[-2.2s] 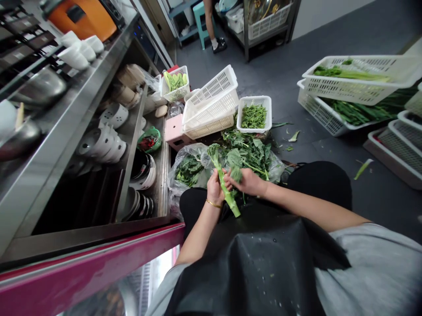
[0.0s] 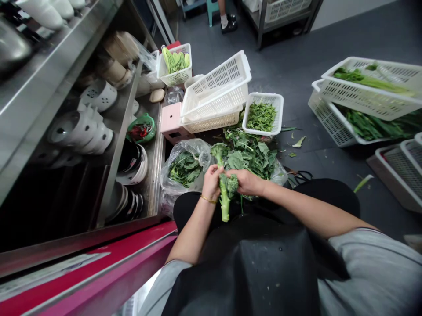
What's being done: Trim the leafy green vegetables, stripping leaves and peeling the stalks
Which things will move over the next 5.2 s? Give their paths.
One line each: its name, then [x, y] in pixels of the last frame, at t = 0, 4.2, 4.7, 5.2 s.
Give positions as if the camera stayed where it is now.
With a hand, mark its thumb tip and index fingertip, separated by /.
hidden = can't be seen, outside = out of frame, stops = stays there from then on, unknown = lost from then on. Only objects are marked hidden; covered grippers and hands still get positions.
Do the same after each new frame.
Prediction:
thick green broccoli stalk: hidden [184, 158] [239, 155] [226, 181]
left hand: [223, 167]/[217, 169] [181, 160]/[182, 158] [223, 173]/[235, 155] [203, 183]/[226, 184]
right hand: [230, 181]/[230, 182] [264, 169]/[265, 171] [246, 155]/[242, 145] [239, 180]/[228, 176]

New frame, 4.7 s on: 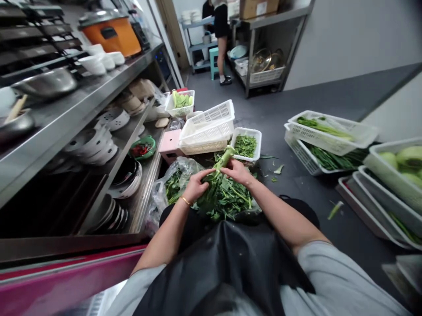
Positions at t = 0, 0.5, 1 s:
thick green broccoli stalk: [218, 170] [204, 188] [191, 166]
left hand: [205, 184]/[215, 170] [187, 189]/[205, 192] [200, 203]/[200, 191]
right hand: [222, 170]/[221, 163] [214, 187]/[207, 184] [217, 175]/[215, 176]

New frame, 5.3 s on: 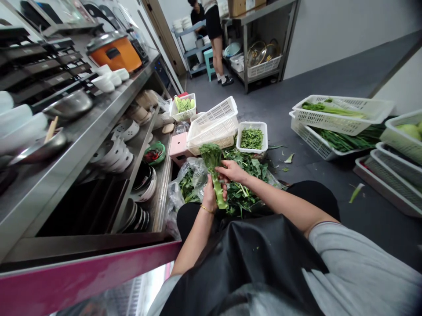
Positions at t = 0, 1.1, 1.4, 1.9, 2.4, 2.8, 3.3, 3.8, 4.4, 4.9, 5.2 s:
thick green broccoli stalk: [215, 177] [217, 180] [220, 176] [227, 189] [221, 184] [206, 187] [215, 188] [215, 185] [219, 193] [212, 193] [216, 187]
handful of green florets: hidden hidden hidden hidden hidden [234, 172] [227, 169] [218, 203] [232, 163] [230, 195] [236, 164]
right hand: [213, 169]/[217, 173] [218, 186]/[222, 188] [218, 175]/[224, 172] [229, 197]/[229, 198] [217, 174]/[224, 176] [223, 188]/[225, 190] [217, 177]/[220, 181] [215, 201]/[218, 197] [219, 174]/[223, 174] [220, 194]/[217, 193] [224, 170]/[227, 171]

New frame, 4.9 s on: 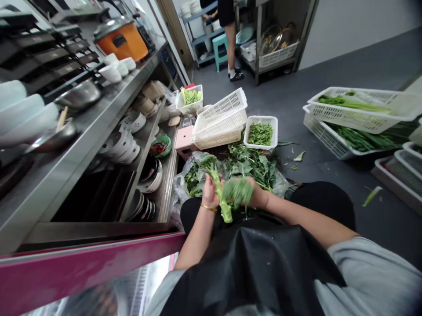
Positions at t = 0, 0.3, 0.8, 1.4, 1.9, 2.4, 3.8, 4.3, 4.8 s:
thick green broccoli stalk: [218, 187] [223, 182] [227, 189] [224, 182] [227, 187] [219, 175] hidden hidden hidden
handful of green florets: [237, 191] [245, 159] [239, 162] [241, 160] [237, 161] [258, 134] hidden hidden hidden
left hand: [209, 170]/[221, 174] [224, 174]/[219, 172] [235, 181]/[230, 176] [223, 174]/[221, 169] [231, 178]/[227, 176] [219, 164]/[221, 162] unknown
right hand: [227, 190]/[224, 188] [232, 164]/[235, 165] [226, 168]/[227, 165] [229, 167]/[231, 163] [225, 171]/[227, 168] [242, 145]/[241, 141] outside [257, 174]/[256, 173] [257, 180]/[257, 182]

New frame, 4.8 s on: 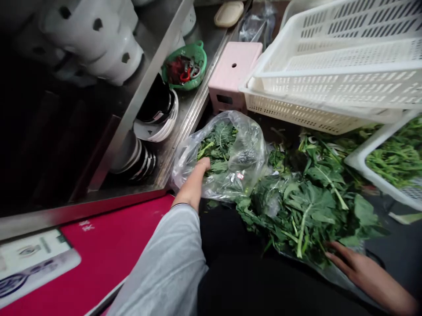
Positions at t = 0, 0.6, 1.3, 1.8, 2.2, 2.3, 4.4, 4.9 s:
bunch of leafy green stalks: [216, 149] [223, 155] [204, 162] [159, 119] [336, 312] outside [279, 232] [295, 264]
left hand: [211, 169]/[211, 161] [209, 169]/[208, 158] [194, 173]/[177, 157] [176, 209]/[184, 159] outside/[289, 306] [264, 296]/[260, 293] [286, 273]/[279, 267] outside/[294, 312]
right hand: [328, 253]/[322, 249] [341, 268]/[332, 257] [354, 284]/[347, 273] outside/[336, 315] unknown

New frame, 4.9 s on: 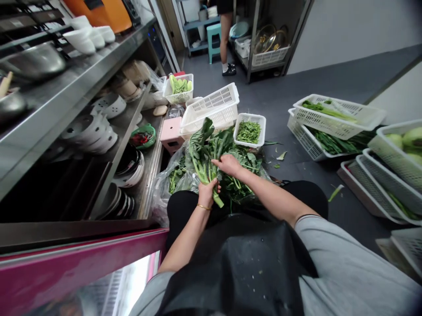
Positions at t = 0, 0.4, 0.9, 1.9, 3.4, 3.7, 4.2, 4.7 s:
bunch of leafy green stalks: [205, 163] [201, 162] [192, 165] [197, 166] [192, 165] [206, 164] [202, 169] [197, 171]
left hand: [218, 179]/[215, 180] [205, 177]/[209, 179] [203, 174]/[204, 176] [211, 181]/[206, 180] [213, 182]/[207, 181] [222, 188]/[216, 187] [217, 184]/[212, 183] [211, 183]/[207, 182]
right hand: [213, 166]/[218, 168] [225, 180]/[229, 175] [226, 186]/[234, 186] [220, 186]/[215, 185] [225, 171]/[231, 176] [222, 168]/[223, 167] [238, 168]/[231, 154] [234, 182]/[231, 179]

